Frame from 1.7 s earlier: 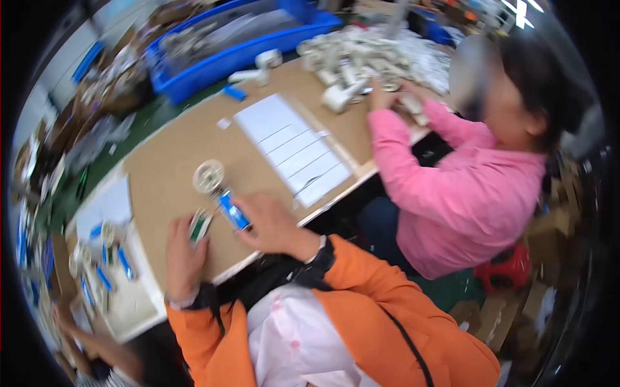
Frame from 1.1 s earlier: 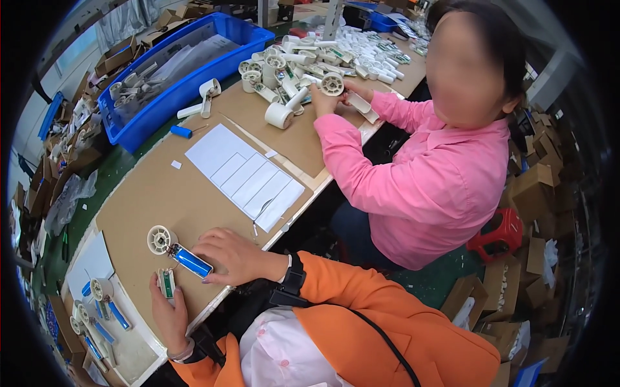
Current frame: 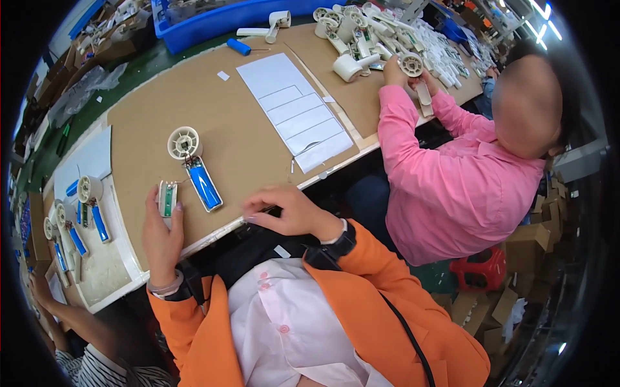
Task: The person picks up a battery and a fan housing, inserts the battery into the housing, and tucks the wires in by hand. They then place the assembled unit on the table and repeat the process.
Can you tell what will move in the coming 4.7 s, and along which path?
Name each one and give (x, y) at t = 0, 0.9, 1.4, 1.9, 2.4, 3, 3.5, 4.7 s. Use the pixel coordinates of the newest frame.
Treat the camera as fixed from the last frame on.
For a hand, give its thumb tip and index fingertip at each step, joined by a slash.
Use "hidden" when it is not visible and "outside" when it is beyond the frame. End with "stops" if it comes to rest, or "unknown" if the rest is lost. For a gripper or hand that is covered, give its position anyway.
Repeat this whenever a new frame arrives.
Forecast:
white fan housing with blue battery fitted: (194, 166) (194, 166) (194, 166) (178, 167) (94, 208) (94, 213) stops
white handle cover with green circuit board: (168, 199) (158, 223) (158, 223) (158, 223) hidden hidden hidden hidden
left hand: (176, 209)/(156, 187) (158, 232)/(141, 213) (196, 218)/(159, 191) (196, 196)/(193, 169) (108, 241)/(102, 215) (196, 141)/(195, 115) (195, 124)/(200, 112) (197, 124)/(196, 119)
right hand: (254, 216)/(247, 202) (259, 202)/(262, 203) (263, 200)/(265, 200) (266, 201)/(267, 202) (259, 207)/(261, 206) (315, 128)/(327, 115) (311, 135)/(317, 132) (302, 145)/(305, 129)

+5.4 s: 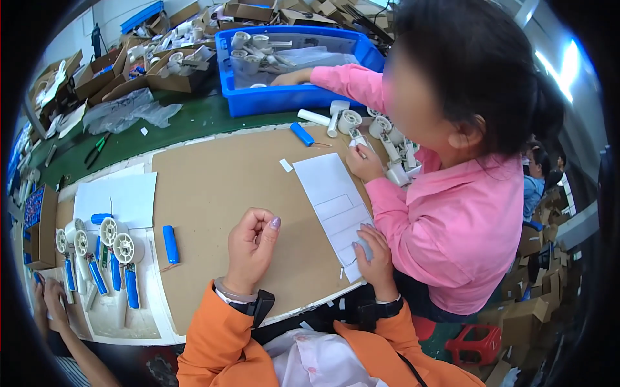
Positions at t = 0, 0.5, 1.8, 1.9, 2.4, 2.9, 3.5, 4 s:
white fan housing: (399, 174) (399, 174) (399, 174) (399, 174) (399, 174) (399, 174) (392, 177) (368, 202)
left hand: (274, 221)/(273, 223) (269, 220)/(268, 224) (248, 208)/(250, 211) (247, 208)/(249, 214) (250, 213)/(254, 210) (259, 223)/(254, 226) (256, 221)/(255, 223) (258, 215)/(258, 212)
right hand: (358, 244)/(360, 232) (358, 242)/(362, 230) (350, 236)/(359, 222) (350, 236)/(360, 222) (355, 239)/(365, 224) (372, 229)/(381, 210) (386, 188)/(385, 167) (394, 194)/(386, 176)

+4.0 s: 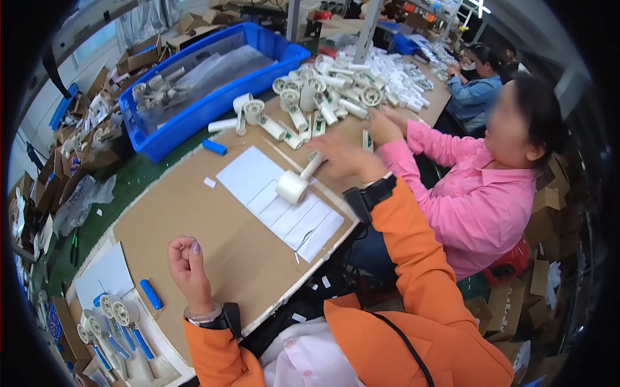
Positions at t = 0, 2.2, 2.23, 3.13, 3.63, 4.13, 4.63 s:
white fan housing: (299, 180) (225, 249) (226, 249) (220, 258) (228, 253) (209, 242) (209, 242)
blue battery with wire leads: (214, 147) (214, 147) (214, 147) (214, 147) (214, 147) (241, 238) (237, 250)
left hand: (193, 242)/(191, 240) (231, 283)/(192, 237) (233, 283)/(199, 239) (201, 237)/(169, 210) (233, 258)/(230, 235) (219, 237)/(213, 217) (225, 239)/(234, 226)
right hand: (324, 160)/(307, 147) (257, 272)/(254, 252) (259, 272)/(257, 252) (255, 227)/(256, 215) (225, 153)/(219, 150) (243, 205)/(235, 209) (275, 240)/(266, 234)

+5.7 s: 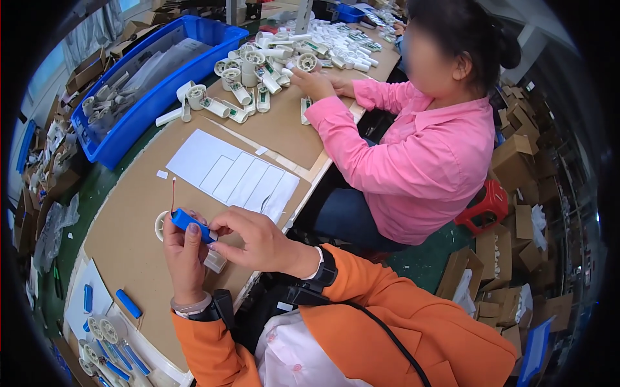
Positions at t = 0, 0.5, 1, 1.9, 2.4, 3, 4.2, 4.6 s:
blue battery with wire leads: (194, 226) (198, 229) (196, 237) (202, 237) (195, 230) (201, 227) (201, 233) (216, 261)
left hand: (187, 224)/(190, 213) (190, 219)/(197, 213) (189, 225)/(199, 218) (192, 223)/(203, 217) (191, 211)/(204, 211) (196, 211)/(208, 203) (196, 227)/(190, 202) (212, 249)/(199, 220)
right hand: (219, 246)/(216, 228) (227, 232)/(220, 225) (224, 242)/(221, 236) (224, 247)/(220, 240) (233, 231)/(225, 227) (234, 224)/(232, 220) (272, 253)/(264, 249) (248, 266)/(222, 246)

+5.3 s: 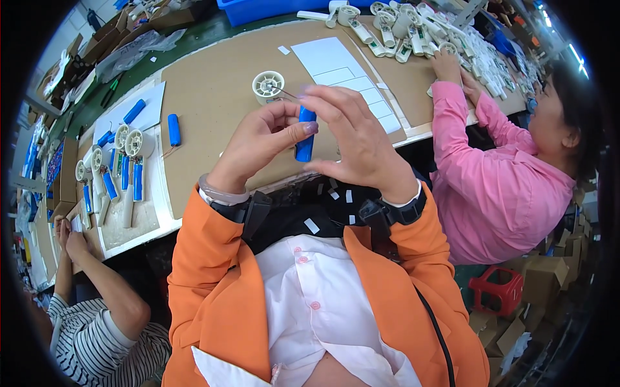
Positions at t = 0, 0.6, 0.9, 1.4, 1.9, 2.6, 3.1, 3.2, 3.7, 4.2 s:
blue battery with wire leads: (305, 134) (300, 145) (320, 132) (289, 126) stops
left hand: (309, 127)/(309, 114) (300, 133)/(309, 128) (269, 108)/(265, 91) (276, 103)/(286, 73) (275, 103)/(289, 76) (277, 105)/(287, 76) (286, 118)/(286, 78) (286, 116)/(285, 77) (283, 117)/(284, 78) (286, 127)/(274, 72)
right hand: (307, 165)/(302, 99) (310, 169)/(306, 119) (326, 156)/(319, 114) (302, 143)/(287, 107) (296, 144)/(285, 109) (295, 145)/(284, 109) (291, 141)/(284, 105) (289, 133)/(286, 104) (287, 140)/(300, 125) (305, 106)/(307, 107)

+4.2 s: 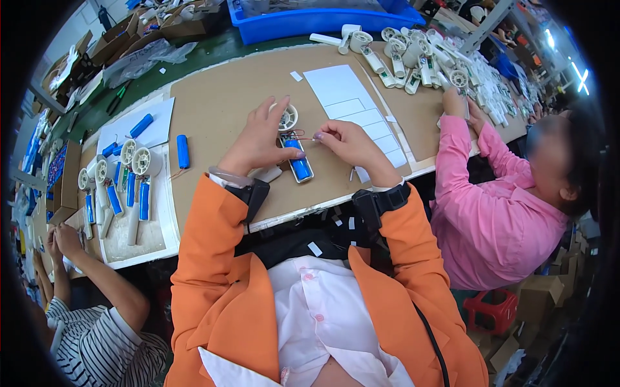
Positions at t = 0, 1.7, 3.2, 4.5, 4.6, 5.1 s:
white fan housing: (291, 138) hidden hidden (293, 131) (283, 138) (155, 180)
blue battery with wire leads: (297, 160) hidden hidden (297, 145) (284, 151) (159, 195)
right hand: (316, 136)/(317, 136) (307, 138)/(308, 135) (315, 140)/(308, 133) (327, 123)/(321, 115) (323, 124)/(319, 116) (317, 131)/(313, 127)

